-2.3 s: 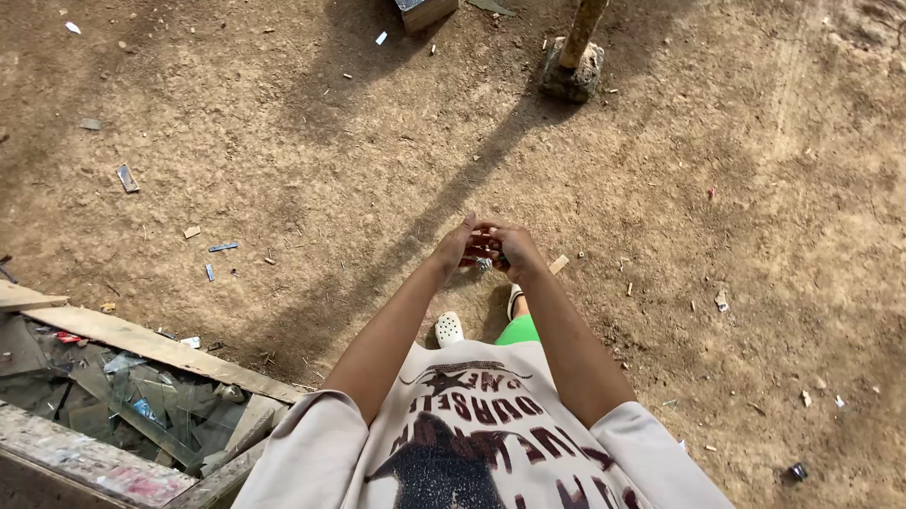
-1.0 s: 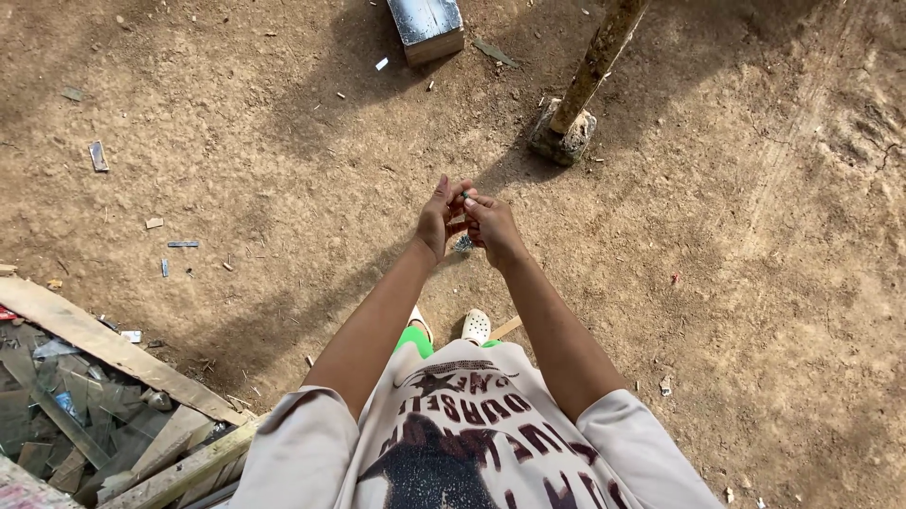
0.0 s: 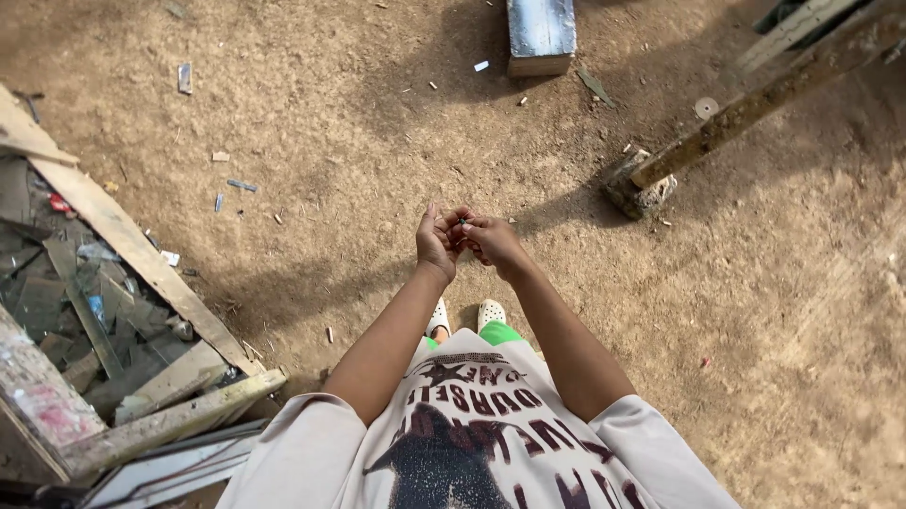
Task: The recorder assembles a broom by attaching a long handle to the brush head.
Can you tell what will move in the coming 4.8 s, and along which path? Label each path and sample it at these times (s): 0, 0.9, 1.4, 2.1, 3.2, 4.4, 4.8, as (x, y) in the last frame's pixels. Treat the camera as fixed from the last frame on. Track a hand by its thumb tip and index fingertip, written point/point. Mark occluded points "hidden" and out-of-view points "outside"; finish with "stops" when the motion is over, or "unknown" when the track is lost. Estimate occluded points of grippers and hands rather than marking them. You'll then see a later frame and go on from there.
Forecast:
thin green handle with green-white brush head: (463, 226) (410, 289) (316, 285) (226, 298) (224, 233) (172, 353) (128, 382)
left hand: (429, 200)/(466, 210) (382, 258)/(381, 255) (286, 256)/(281, 251) (219, 293)/(212, 290) (219, 234)/(213, 234) (108, 373)/(102, 378) (120, 385)/(116, 386)
right hand: (464, 225)/(455, 233) (398, 263)/(404, 274) (327, 262)/(322, 265) (211, 290)/(209, 306) (204, 226)/(212, 244) (98, 371)/(107, 380) (92, 384)/(105, 397)

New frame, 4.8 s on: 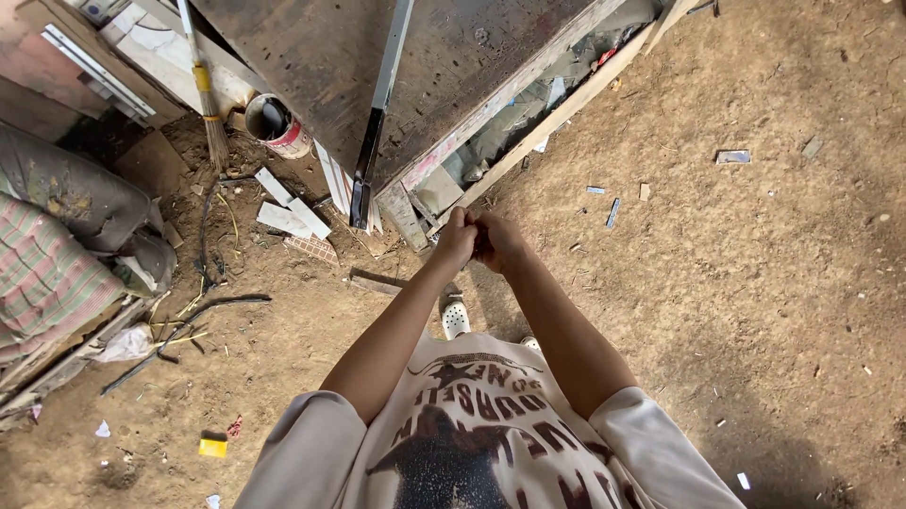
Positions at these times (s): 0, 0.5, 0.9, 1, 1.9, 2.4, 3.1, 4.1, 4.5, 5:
thin green handle with green-white brush head: (476, 236) (458, 230) (505, 247) (525, 250) (718, 339) (725, 319) (623, 283) (664, 232) (633, 223) (605, 228)
left hand: (473, 227)/(472, 220) (517, 229)/(514, 221) (579, 241)/(578, 234) (600, 243)/(598, 236) (749, 325)/(755, 317) (734, 347)/(733, 343) (673, 259)/(671, 253) (671, 230)/(666, 225) (734, 264)/(689, 201) (670, 239)/(705, 188)
right hand: (479, 211)/(465, 220) (522, 215)/(508, 217) (585, 231)/(573, 236) (606, 234)/(593, 237) (771, 318)/(755, 317) (739, 334)/(717, 331) (679, 252)/(668, 248) (664, 225)/(652, 224) (605, 233)/(638, 222) (636, 217)/(637, 229)

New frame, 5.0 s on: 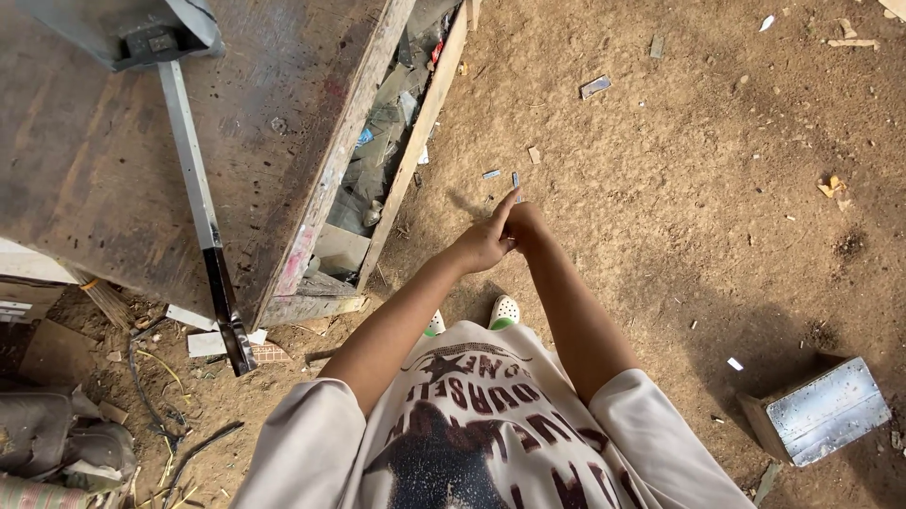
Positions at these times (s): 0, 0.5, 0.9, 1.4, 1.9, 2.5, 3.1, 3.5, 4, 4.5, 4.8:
thin green handle with green-white brush head: (471, 242) (435, 273) hidden hidden hidden (440, 144) (567, 103) (582, 98) (496, 59) outside outside
left hand: (514, 242)/(517, 186) (438, 227)/(433, 197) (379, 219)/(379, 204) (369, 186)/(371, 176) (382, 124)/(381, 121) (512, 76)/(507, 75) (616, 88)/(610, 85) (614, 27)/(607, 35) outside outside outside
right hand: (492, 219)/(498, 228) (430, 226)/(431, 233) (390, 208)/(385, 216) (385, 180)/(378, 188) (396, 130)/(394, 138) (513, 98)/(507, 102) (608, 113)/(598, 116) (597, 62)/(593, 68) (549, 17)/(546, 23) outside outside

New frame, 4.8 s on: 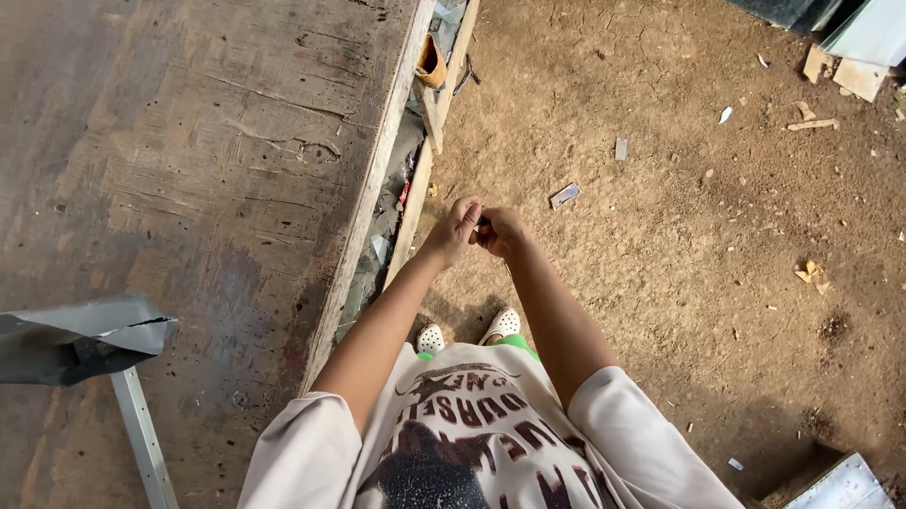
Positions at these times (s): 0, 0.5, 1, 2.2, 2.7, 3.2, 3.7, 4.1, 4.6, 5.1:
thin green handle with green-white brush head: (483, 222) (498, 244) (689, 356) (804, 428) (807, 359) (832, 307) (798, 362) outside outside outside
left hand: (475, 203)/(476, 194) (569, 242)/(566, 232) (729, 355)/(713, 337) outside/(886, 427) outside/(886, 359) outside/(889, 362) (871, 459)/(856, 450) outside outside outside
right hand: (482, 208)/(474, 219) (557, 237)/(552, 242) (688, 331)/(682, 336) (839, 409)/(838, 417) (846, 351)/(841, 349) (851, 352)/(848, 350) (796, 426)/(794, 427) (769, 508)/(767, 506) outside outside

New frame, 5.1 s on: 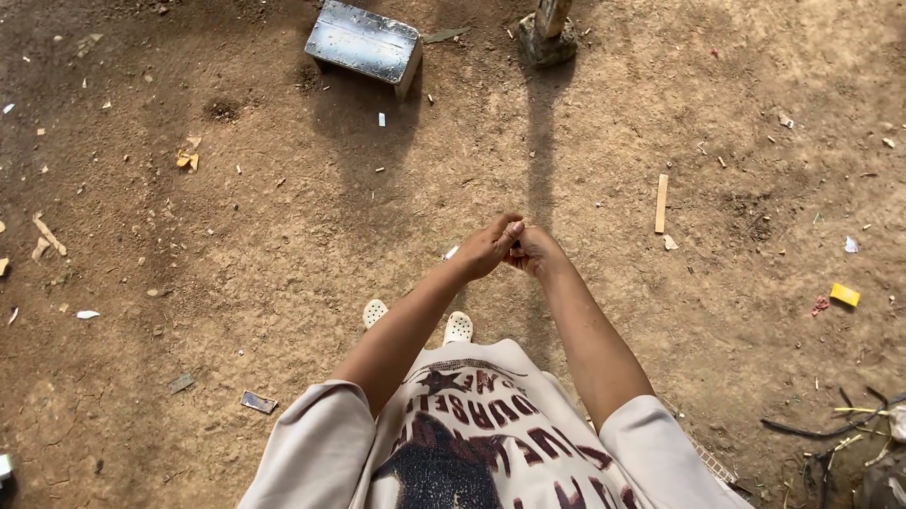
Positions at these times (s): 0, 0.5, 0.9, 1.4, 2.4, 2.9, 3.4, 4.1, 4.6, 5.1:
thin green handle with green-white brush head: (515, 246) (452, 238) (403, 183) (343, 122) (352, 107) (486, 102) (600, 129) (677, 133) (664, 44) outside
left hand: (521, 227)/(521, 217) (467, 171)/(473, 167) (397, 105)/(409, 108) (336, 66)/(349, 70) (339, 66)/(350, 71) (495, 58)/(503, 62) (626, 87)/(626, 98) (747, 86)/(740, 104) outside/(754, 9) outside
right hand: (508, 227)/(503, 233) (465, 184)/(460, 189) (408, 137)/(402, 139) (355, 99)/(351, 102) (352, 101)/(350, 100) (486, 99)/(487, 104) (595, 130)/(599, 133) (703, 131)/(706, 130) (710, 53)/(711, 51) outside

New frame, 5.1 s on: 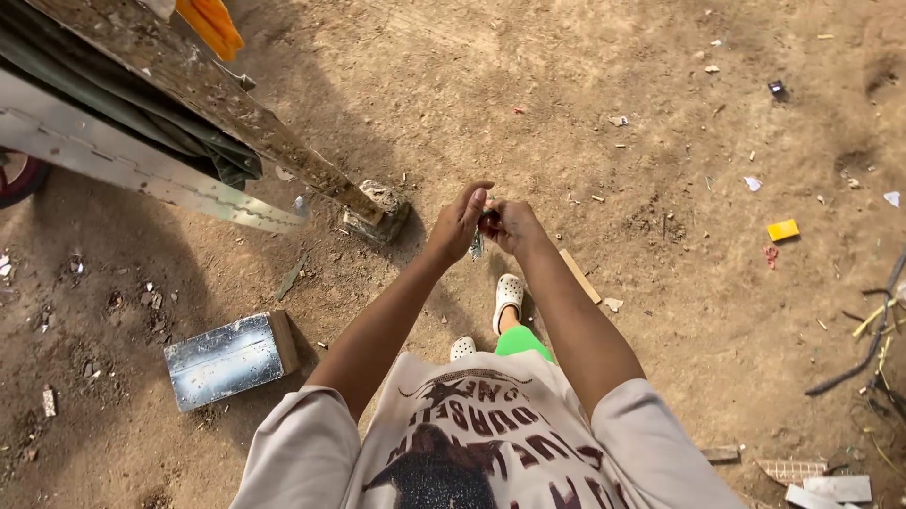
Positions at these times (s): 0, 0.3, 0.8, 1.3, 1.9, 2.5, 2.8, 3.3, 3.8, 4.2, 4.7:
thin green handle with green-white brush head: (477, 242) (492, 173) (533, 148) (567, 139) (679, 185) (798, 268) (812, 281) (805, 239) (838, 141) outside outside
left hand: (480, 191)/(492, 187) (488, 141)/(492, 141) (536, 105)/(538, 106) (593, 83)/(601, 91) (718, 145)/(719, 160) (855, 240)/(843, 251) (889, 255)/(874, 265) (895, 202)/(881, 212) outside outside outside
right hand: (490, 201)/(487, 205) (492, 164)/(488, 168) (527, 145)/(530, 147) (575, 130)/(570, 129) (685, 187)/(679, 182) (791, 268)/(791, 269) (799, 280)/(799, 283) (822, 236)/(822, 238) (868, 138)/(867, 140) outside outside

